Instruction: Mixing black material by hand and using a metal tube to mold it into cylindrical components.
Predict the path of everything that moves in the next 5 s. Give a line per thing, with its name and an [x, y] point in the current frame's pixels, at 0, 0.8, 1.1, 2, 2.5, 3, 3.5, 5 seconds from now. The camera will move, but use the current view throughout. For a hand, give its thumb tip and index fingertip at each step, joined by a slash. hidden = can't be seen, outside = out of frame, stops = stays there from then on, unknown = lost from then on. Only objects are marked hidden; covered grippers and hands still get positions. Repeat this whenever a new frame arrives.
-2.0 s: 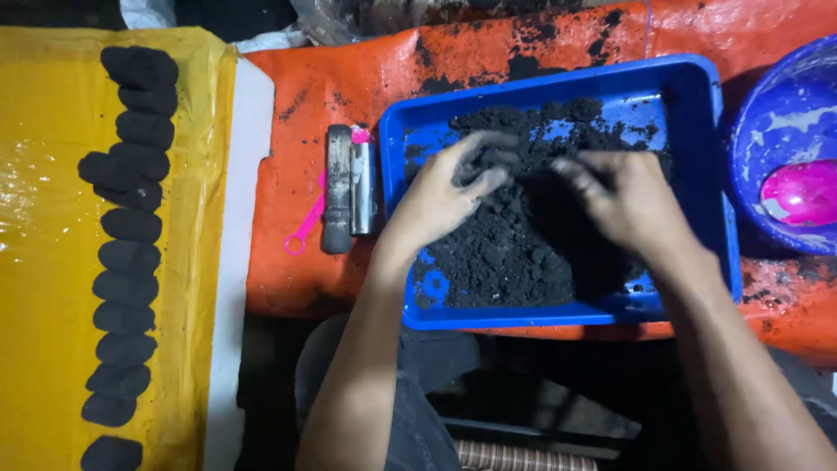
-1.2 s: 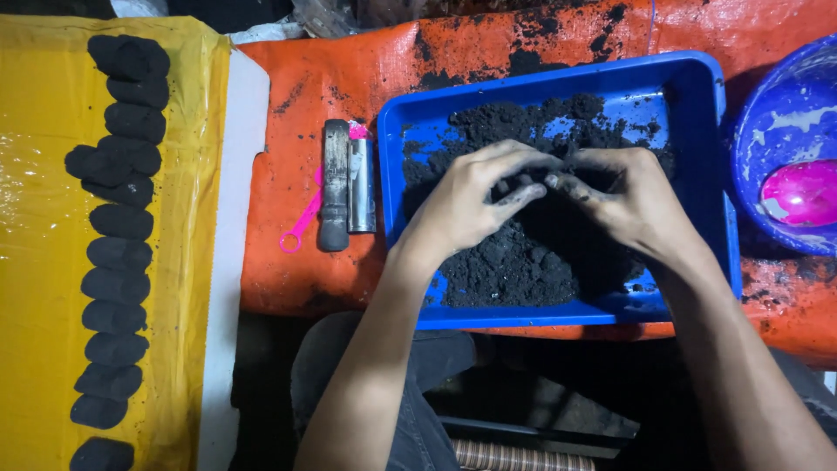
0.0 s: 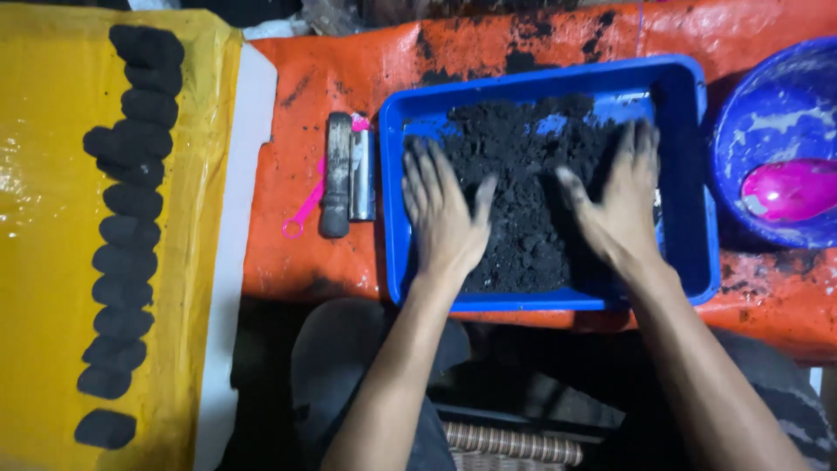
left hand: [492, 181]/[432, 144] [509, 128]/[504, 133] [511, 133]/[510, 134] [477, 299]/[512, 179] [483, 264]/[503, 153] [532, 141]/[541, 94] [546, 133]/[562, 115] [540, 142]/[563, 122]
right hand: [563, 171]/[635, 121] [533, 134]/[535, 139] [522, 128]/[536, 141] [585, 287]/[552, 168] [568, 247]/[542, 170] [576, 267]/[570, 262] [517, 253]/[545, 266] [476, 233]/[445, 216]

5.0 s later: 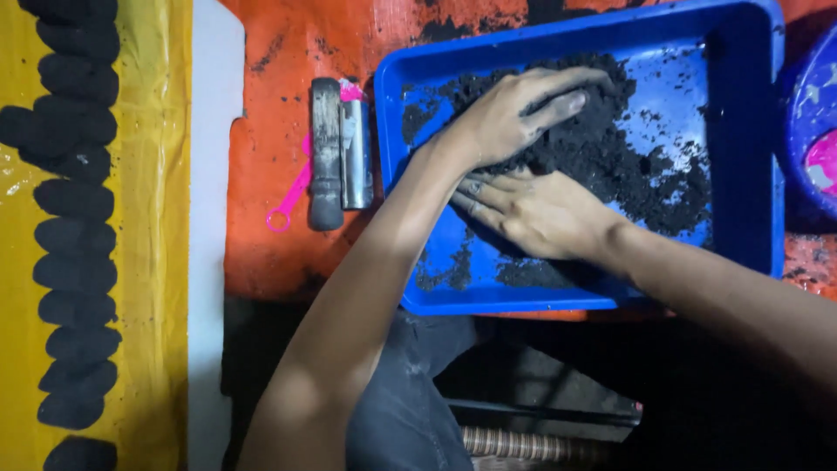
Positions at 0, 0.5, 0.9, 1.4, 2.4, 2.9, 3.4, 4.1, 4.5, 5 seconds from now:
left hand: [583, 104]/[609, 78] [583, 95]/[607, 72] [582, 96]/[609, 69] [585, 93]/[609, 68] [549, 55]/[554, 40] [574, 81]/[598, 56] [595, 98]/[614, 62] [580, 84]/[601, 65] [579, 84]/[579, 48] [565, 70]/[558, 80]
right hand: [494, 216]/[457, 196] [609, 277]/[539, 272] [592, 276]/[535, 287] [622, 299]/[579, 285] [663, 5]/[655, 63] [658, 70]/[659, 50] [639, 155]/[642, 170] [519, 194]/[607, 89] [680, 56]/[667, 25] [598, 68]/[585, 77]

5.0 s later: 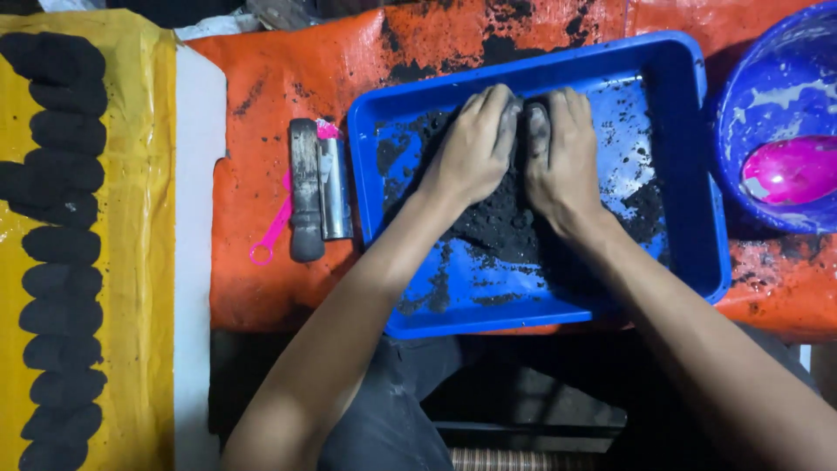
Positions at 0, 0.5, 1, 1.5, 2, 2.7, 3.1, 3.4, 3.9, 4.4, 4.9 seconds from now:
crumbly black mixture: [514, 191] [507, 181] [526, 177] [531, 172] [514, 187] [513, 189] [532, 174] [527, 171] [533, 171] [510, 182] [520, 190]
left hand: [513, 111]/[510, 119] [509, 107]/[518, 93] [528, 119]/[537, 103] [528, 122]/[546, 100] [535, 115]/[556, 84] [538, 117]/[556, 95] [536, 113]/[553, 96] [530, 112]/[549, 99] [542, 125]/[565, 99] [507, 121]/[523, 86] [468, 170]/[419, 148]
right hand: [538, 110]/[532, 116] [533, 117]/[531, 88] [443, 248]/[447, 240] [459, 270]/[460, 242] [535, 256]/[527, 210] [517, 235]/[554, 103] [510, 285]/[502, 268] [440, 275]/[433, 245] [444, 256]/[418, 234] [512, 204]/[526, 204] [531, 94]/[526, 114]

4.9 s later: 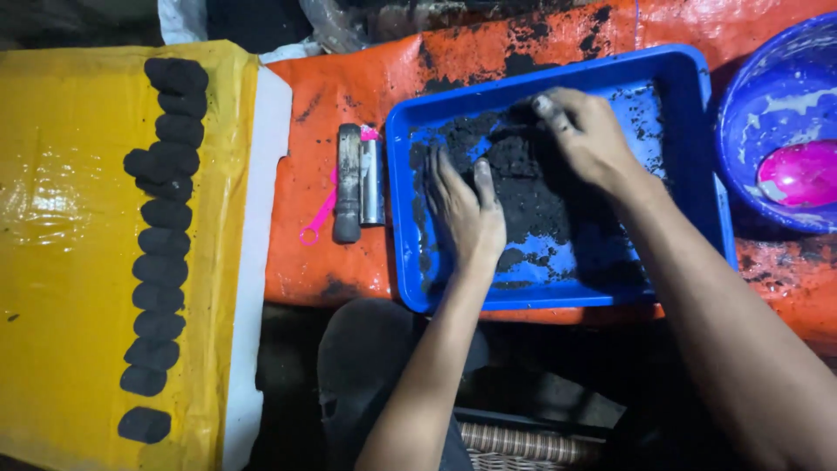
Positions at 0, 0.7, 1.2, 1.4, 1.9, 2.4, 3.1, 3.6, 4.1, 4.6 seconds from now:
dark stained plunger rod: [348, 183] [348, 183] [348, 183] [348, 183] [348, 183] [348, 183] [348, 183] [348, 183] [349, 179] [331, 152]
pink plastic tool with ring handle: [328, 203] [328, 203] [328, 203] [328, 203] [328, 203] [328, 203] [328, 203] [328, 203] [328, 203] [353, 157]
crumbly black mixture: [528, 186] [530, 185] [521, 182] [522, 178] [523, 182] [521, 187] [525, 183] [529, 185] [514, 184] [511, 185]
left hand: [482, 166]/[442, 148] [499, 149]/[485, 129] [465, 134]/[439, 123] [472, 130]/[459, 115] [498, 132]/[502, 110] [495, 131]/[499, 132] [500, 141]/[489, 113] [498, 140]/[496, 134] [343, 171]/[327, 146] [343, 180]/[323, 162]
right hand: [537, 102]/[538, 120] [529, 124]/[530, 136] [533, 113]/[524, 118] [535, 110]/[524, 110] [532, 114]/[512, 99] [521, 107]/[520, 124] [527, 115]/[526, 127] [528, 112]/[525, 125] [531, 112]/[531, 121] [528, 113]/[527, 118]

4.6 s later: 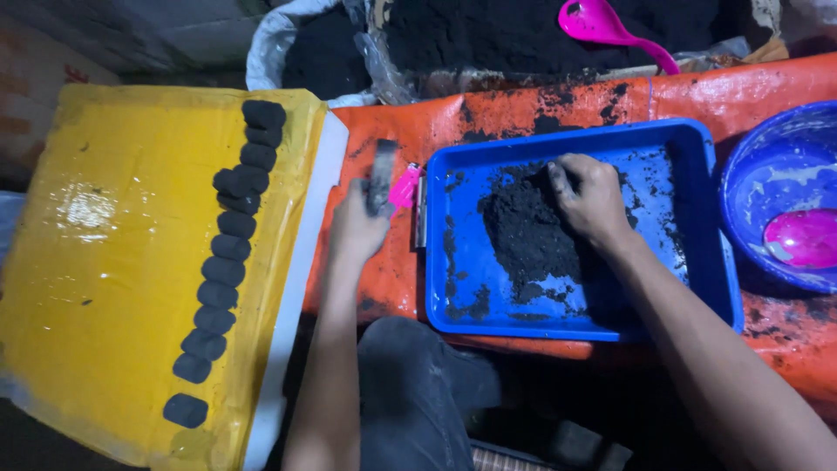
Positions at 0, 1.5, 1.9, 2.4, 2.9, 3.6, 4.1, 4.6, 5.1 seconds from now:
shiny metal tube: [420, 213] [419, 214] [392, 205] [455, 209] [496, 207] [481, 194] [444, 215] [466, 238] [461, 233]
dark stained plunger rod: [379, 186] [339, 227] stops
left hand: [387, 209]/[372, 193] [420, 232]/[401, 186] [405, 228]/[383, 199] [444, 206]/[434, 178] [482, 200]/[466, 179] [500, 218]/[462, 200] [461, 226]/[454, 208] [488, 223]/[482, 230] [483, 220]/[479, 226]
right hand: [552, 167]/[551, 170] [552, 167]/[551, 168] [551, 167]/[550, 169] [549, 161]/[549, 151] [521, 228]/[523, 202] [514, 220]/[514, 201] [543, 203]/[544, 168] [548, 171]/[561, 170] [550, 160]/[561, 178]

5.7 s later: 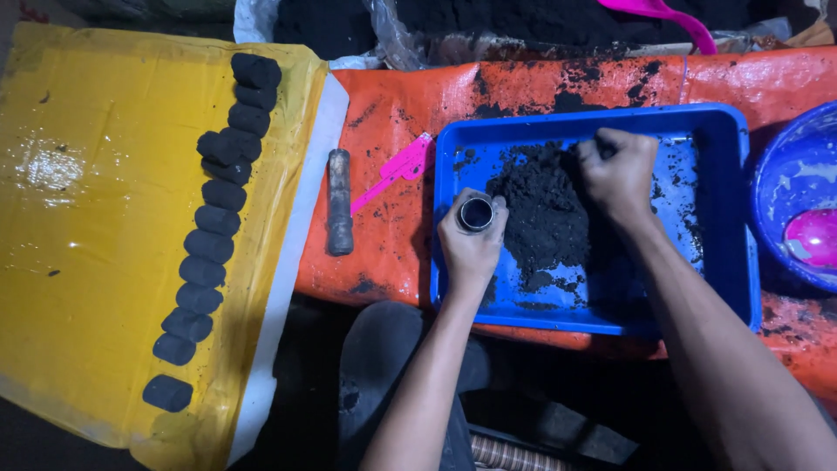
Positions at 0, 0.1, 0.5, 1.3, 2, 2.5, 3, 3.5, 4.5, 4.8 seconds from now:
right hand: [588, 145]/[598, 166] [605, 121]/[601, 144] [603, 116]/[631, 170] [598, 195]/[603, 171] [621, 126]/[629, 144] [657, 110]/[640, 144] [646, 116]/[658, 155] [654, 108]/[651, 164] [610, 142]/[606, 125] [668, 100]/[660, 163]

